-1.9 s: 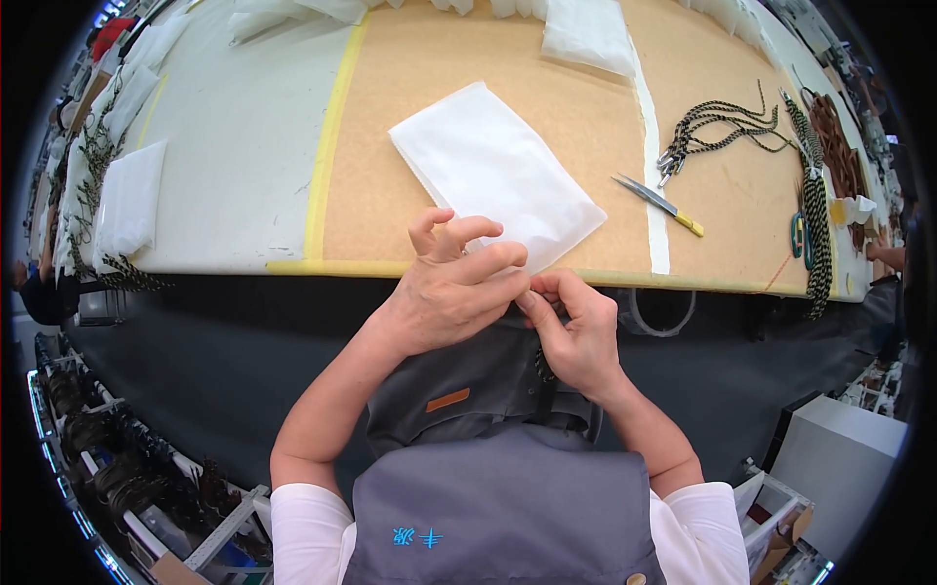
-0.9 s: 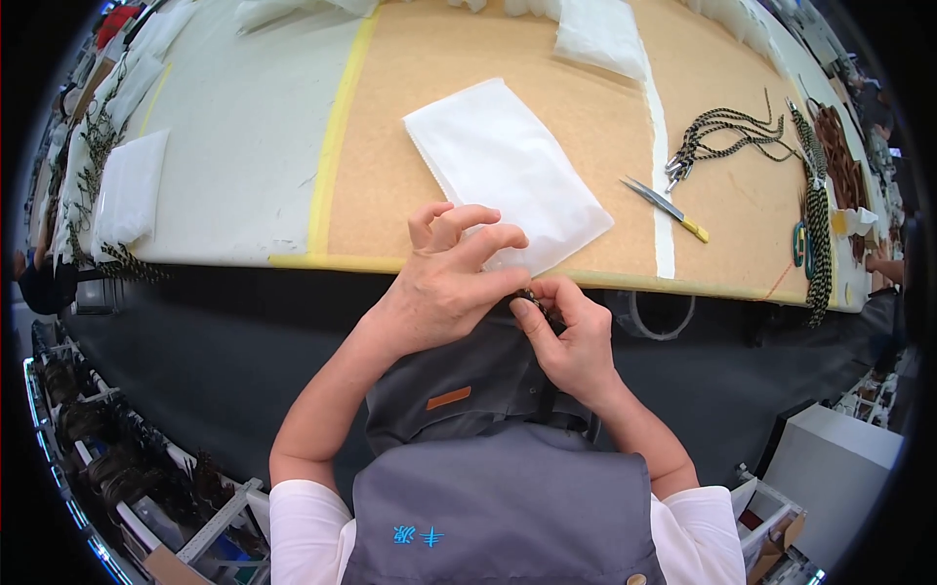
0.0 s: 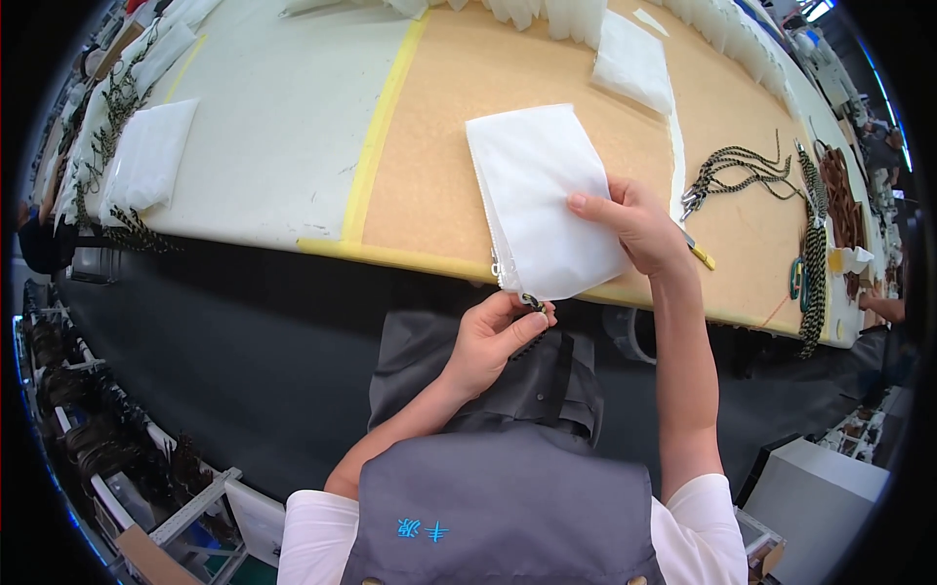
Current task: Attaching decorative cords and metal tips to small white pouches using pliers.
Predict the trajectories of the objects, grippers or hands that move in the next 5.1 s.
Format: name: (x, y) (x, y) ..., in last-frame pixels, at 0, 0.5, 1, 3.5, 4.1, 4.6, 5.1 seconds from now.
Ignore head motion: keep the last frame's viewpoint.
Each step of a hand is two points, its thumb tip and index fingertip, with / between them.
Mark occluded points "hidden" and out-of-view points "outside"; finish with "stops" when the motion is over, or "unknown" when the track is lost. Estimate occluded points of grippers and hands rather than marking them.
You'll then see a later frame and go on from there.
white zippered pouch: (545, 202) (592, 208) (597, 197) (575, 196) stops
black and yellow braided cord: (533, 312) (536, 340) (520, 332) (522, 319) stops
metal tweezers with yellow grip: (691, 244) (691, 244) (691, 244) (558, 299) (557, 310) (556, 302) (566, 310)
left hand: (538, 318)/(547, 303) (521, 351)/(547, 320) (503, 299)/(534, 297) (515, 294)/(539, 294) stops
right hand: (568, 205)/(567, 191) (631, 226)/(588, 210) (627, 212)/(605, 211) (586, 326)/(576, 304) (568, 322)/(560, 331) (584, 337)/(570, 306) (579, 328)/(573, 315)

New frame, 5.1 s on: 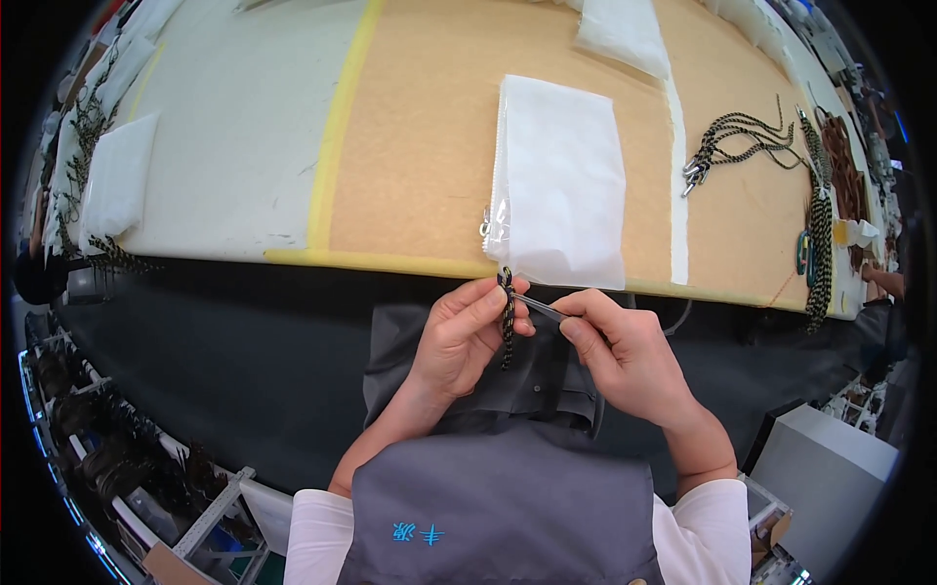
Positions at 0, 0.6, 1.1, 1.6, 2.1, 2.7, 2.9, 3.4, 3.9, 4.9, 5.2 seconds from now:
white zippered pouch: (558, 181) (558, 181) (558, 181) (558, 181) (558, 181) (558, 181) (558, 181) (558, 181) (548, 196) (610, 237) (650, 175)
black and yellow braided cord: (508, 319) (502, 310) (506, 309) (505, 314) (498, 315) (492, 307) (491, 305) (490, 311) (464, 300) (363, 442) (518, 253)
metal tweezers with yellow grip: (552, 312) (548, 308) (545, 305) (556, 307) (540, 278) (532, 298) (615, 261) (682, 205) (687, 211) stops
left hand: (492, 292)/(521, 283) (493, 289)/(521, 284) (495, 290)/(523, 286) (492, 289)/(521, 285) (488, 290)/(517, 288) (488, 292)/(514, 283) (484, 287)/(519, 287) (494, 288)/(530, 299) (488, 296)/(502, 301) (359, 400)/(350, 344) (363, 450)/(350, 402)
right hand: (569, 328)/(562, 313) (571, 324)/(565, 306) (569, 324)/(565, 307) (573, 324)/(574, 308) (521, 304)/(534, 283) (523, 310)/(531, 288) (575, 276)/(589, 261) (684, 211)/(697, 187) (570, 141)/(568, 96) (708, 164)/(675, 109) (741, 178)/(689, 98)

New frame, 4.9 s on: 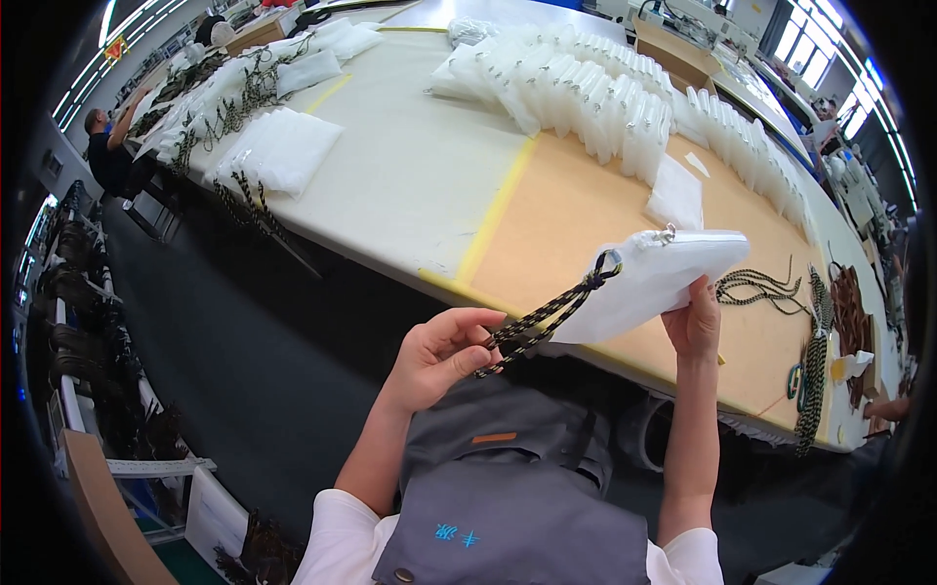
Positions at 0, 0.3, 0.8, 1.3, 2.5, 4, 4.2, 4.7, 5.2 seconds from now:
white zippered pouch: (644, 281) (669, 279) (568, 303) (285, 169) (288, 157) stops
black and yellow braided cord: (549, 312) (596, 305) (464, 337) hidden (253, 209) stops
white zippered pouch: (676, 195) (676, 195) (676, 195) (676, 195) (618, 279) (617, 258) (615, 257) (612, 267) (622, 272)
black and yellow braided cord: hidden hidden hidden hidden hidden (748, 264) (754, 257) (645, 372) (645, 363)
left hand: (488, 354)/(497, 320) (485, 378)/(498, 340) (517, 360)/(513, 319) (272, 188)/(269, 193) (550, 275)/(554, 256) (597, 325)/(608, 298) (596, 325)/(607, 298) (597, 342)/(611, 316) (578, 331)/(602, 329)
right hand: (701, 277)/(688, 249) (716, 282)/(696, 243) (622, 291)/(613, 261) (608, 271)/(599, 265) (643, 314)/(642, 315) (710, 305)/(712, 298) (734, 281)/(734, 275) (756, 459)/(743, 463) (587, 374)/(577, 373)

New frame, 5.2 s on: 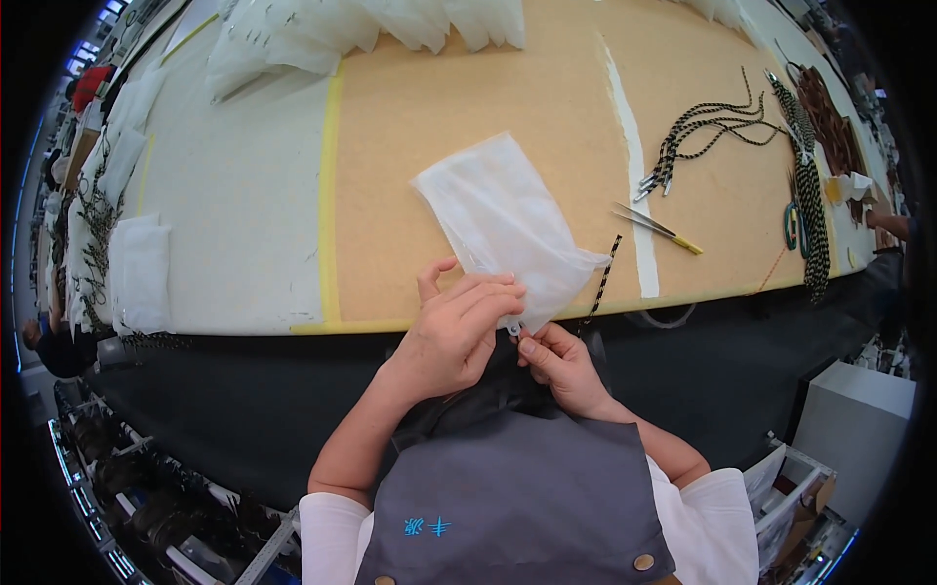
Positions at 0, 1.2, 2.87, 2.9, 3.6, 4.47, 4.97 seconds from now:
white zippered pouch: (507, 228) (504, 256) (496, 200) (496, 199) (503, 200) (496, 204) (496, 204)
black and yellow braided cord: (597, 298) (524, 377) (485, 336) (485, 335) (490, 338) (494, 327) (497, 329)
left hand: (485, 320)/(513, 310) (520, 433)/(534, 429) (481, 367)/(511, 365) (480, 367)/(511, 367) (487, 384)/(512, 384) (485, 389)/(494, 376) (485, 385)/(494, 379)
right hand: (527, 345)/(516, 342) (539, 398)/(524, 397) (502, 354)/(506, 353) (498, 363)/(503, 362) (496, 374)/(502, 370) (548, 290)/(547, 286) (486, 368)/(493, 373)

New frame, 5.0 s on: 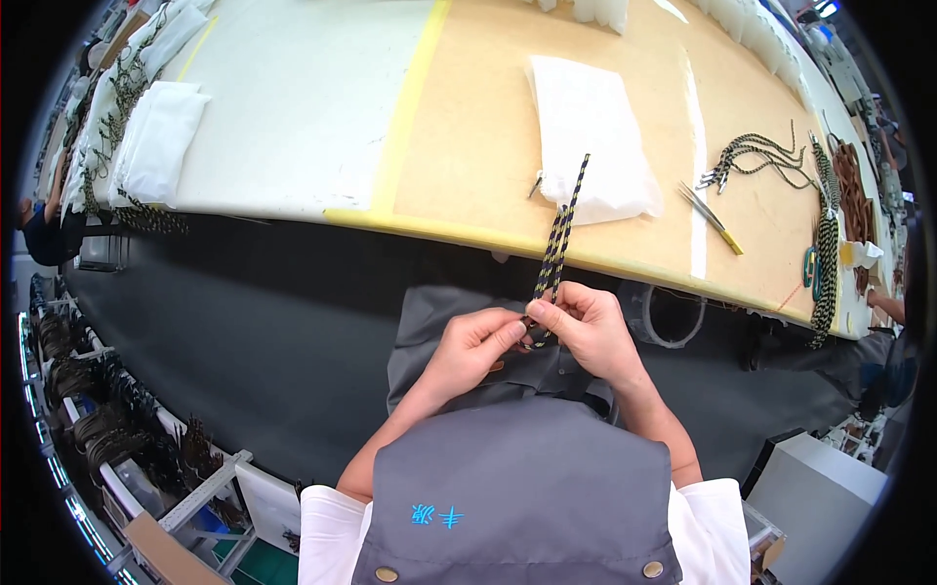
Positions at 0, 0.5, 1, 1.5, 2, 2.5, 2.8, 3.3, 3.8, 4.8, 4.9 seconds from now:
black and yellow braided cord: (550, 271) (548, 271) (548, 272) (545, 270) (555, 250) (547, 251) (550, 249) (550, 255) (546, 250) (532, 254) (530, 255)
left hand: (521, 330)/(529, 328) (521, 336)/(533, 326) (520, 345)/(531, 324) (518, 347)/(526, 324) (550, 276)/(550, 270) (539, 272)/(546, 275) (532, 267)/(549, 271) (534, 267)/(549, 270) (539, 266)/(539, 261) (530, 265)/(523, 263) (531, 266)/(523, 265)
right hand: (535, 306)/(537, 317) (535, 310)/(532, 321) (545, 303)/(529, 311) (537, 301)/(518, 308) (525, 325)/(527, 325) (613, 229)/(618, 201) (600, 231)/(599, 220) (594, 244)/(594, 230) (571, 228)/(557, 216) (560, 248)/(560, 234) (580, 255)/(578, 243)

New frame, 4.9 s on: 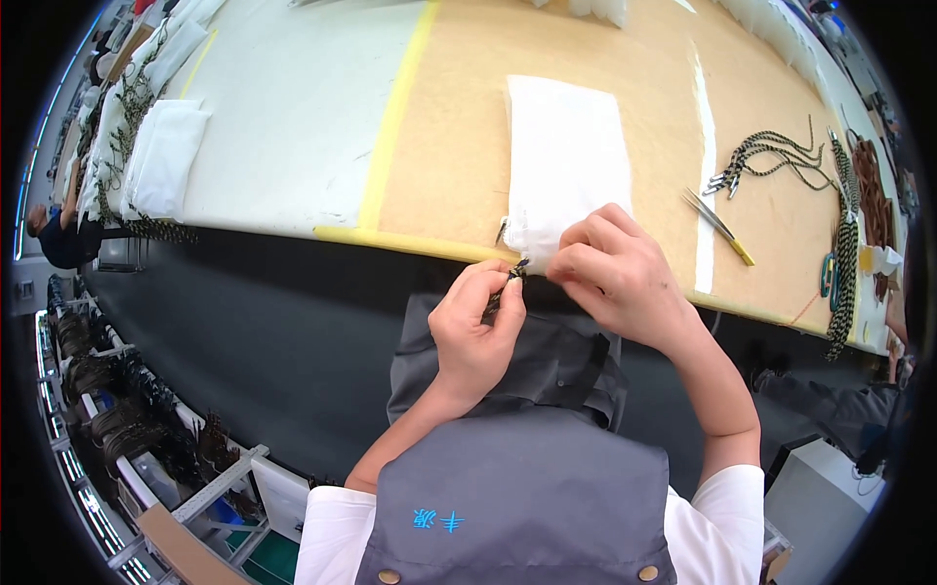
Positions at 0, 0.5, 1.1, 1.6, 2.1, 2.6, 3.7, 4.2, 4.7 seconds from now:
black and yellow braided cord: (517, 272) (527, 280) (525, 277) (515, 267) (521, 273) (523, 278) (534, 285) stops
left hand: (517, 283)/(509, 282) (516, 281)/(520, 283) (516, 283)/(512, 280) (508, 283)/(505, 272) (517, 290)/(512, 287) (516, 290)/(519, 289) (527, 297)/(533, 298) (527, 297)/(521, 294) (529, 300)/(524, 290)
right hand: (568, 273)/(564, 262) (551, 306)/(559, 291) (557, 317)/(559, 305) (515, 244)/(524, 243) (548, 288)/(547, 269) (540, 297)/(546, 285) (553, 296)/(557, 293) (551, 300)/(551, 286) (545, 291)/(551, 285)

